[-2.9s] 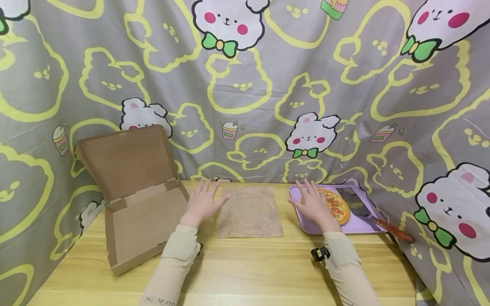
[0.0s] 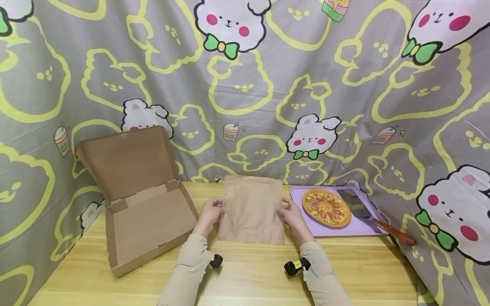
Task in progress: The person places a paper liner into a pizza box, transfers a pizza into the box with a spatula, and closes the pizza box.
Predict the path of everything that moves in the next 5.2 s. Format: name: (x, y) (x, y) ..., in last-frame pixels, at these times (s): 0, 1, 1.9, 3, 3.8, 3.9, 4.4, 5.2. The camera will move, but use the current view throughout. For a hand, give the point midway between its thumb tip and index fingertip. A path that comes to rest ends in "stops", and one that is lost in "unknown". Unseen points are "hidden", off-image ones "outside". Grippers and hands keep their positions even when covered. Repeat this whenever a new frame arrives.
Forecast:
brown paper liner: (252, 210) (250, 204) (216, 194) (158, 201) (149, 217) (150, 217) (151, 220) (149, 225)
left hand: (224, 208) (222, 199) (183, 193) (120, 207) (111, 230) (111, 230) (110, 231) (114, 214)
right hand: (281, 204) (278, 199) (248, 187) (192, 186) (177, 201) (176, 201) (175, 201) (173, 205)

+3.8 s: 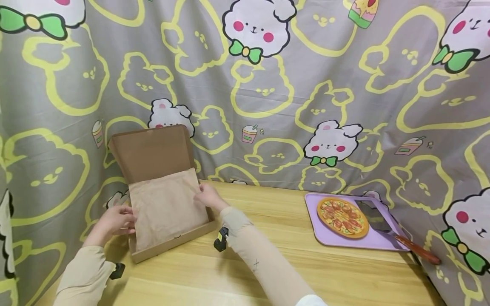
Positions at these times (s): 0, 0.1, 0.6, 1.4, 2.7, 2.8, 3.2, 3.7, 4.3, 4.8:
left hand: (133, 218) (133, 219) (132, 219) (136, 204) (144, 193) (145, 192) (145, 190) (145, 188) (157, 214) (154, 220)
right hand: (194, 197) (193, 197) (192, 197) (189, 200) (184, 224) (188, 222) (184, 214) (181, 198) (177, 203) (185, 201)

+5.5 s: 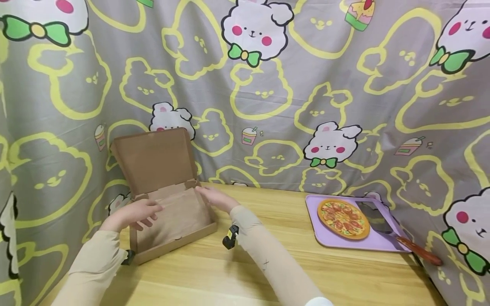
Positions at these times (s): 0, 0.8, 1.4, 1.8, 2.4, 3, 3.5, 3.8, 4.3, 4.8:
left hand: (160, 208) (179, 196) (201, 192) (216, 190) (240, 191) (265, 200) (281, 210) (291, 215) (303, 221) (305, 224)
right hand: (197, 188) (225, 183) (257, 194) (280, 201) (313, 211) (344, 214) (373, 214) (396, 221) (410, 234) (416, 245)

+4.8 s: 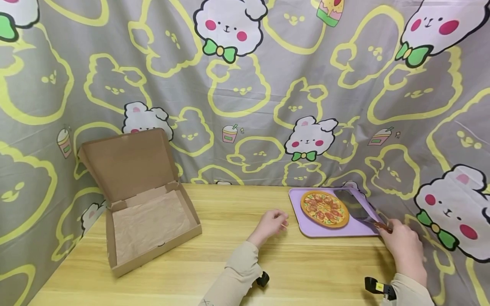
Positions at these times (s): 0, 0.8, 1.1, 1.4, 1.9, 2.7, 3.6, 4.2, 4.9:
metal spatula with wooden handle: (369, 219) (367, 219) (366, 219) (366, 218) (365, 206) (359, 190) (332, 182) (321, 182) (317, 179)
left hand: (289, 218) (296, 220) (303, 222) (308, 221) (315, 213) (328, 201) (332, 193) (322, 190) (317, 189)
right hand: (390, 228) (388, 235) (386, 238) (387, 237) (389, 227) (386, 215) (360, 207) (347, 207) (337, 208)

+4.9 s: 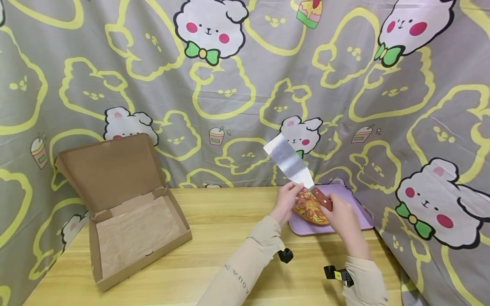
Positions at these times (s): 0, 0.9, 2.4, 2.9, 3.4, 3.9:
metal spatula with wooden handle: (305, 178) (311, 178) (362, 182) (363, 183) (363, 184) (359, 188)
left hand: (305, 188) (310, 187) (286, 207) (290, 216) (289, 219) (280, 217)
right hand: (325, 206) (326, 205) (374, 211) stops

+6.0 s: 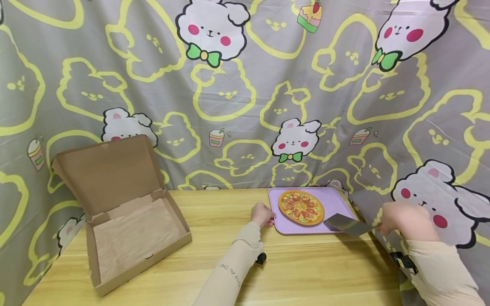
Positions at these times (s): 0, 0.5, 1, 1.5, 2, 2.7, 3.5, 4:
metal spatula with wooden handle: hidden (351, 234) (335, 230) (322, 225) (316, 223) (317, 223) (312, 220) (318, 221)
round pizza: (301, 207) (300, 206) (297, 204) (295, 204) (294, 203) (294, 203) (291, 203) (297, 202)

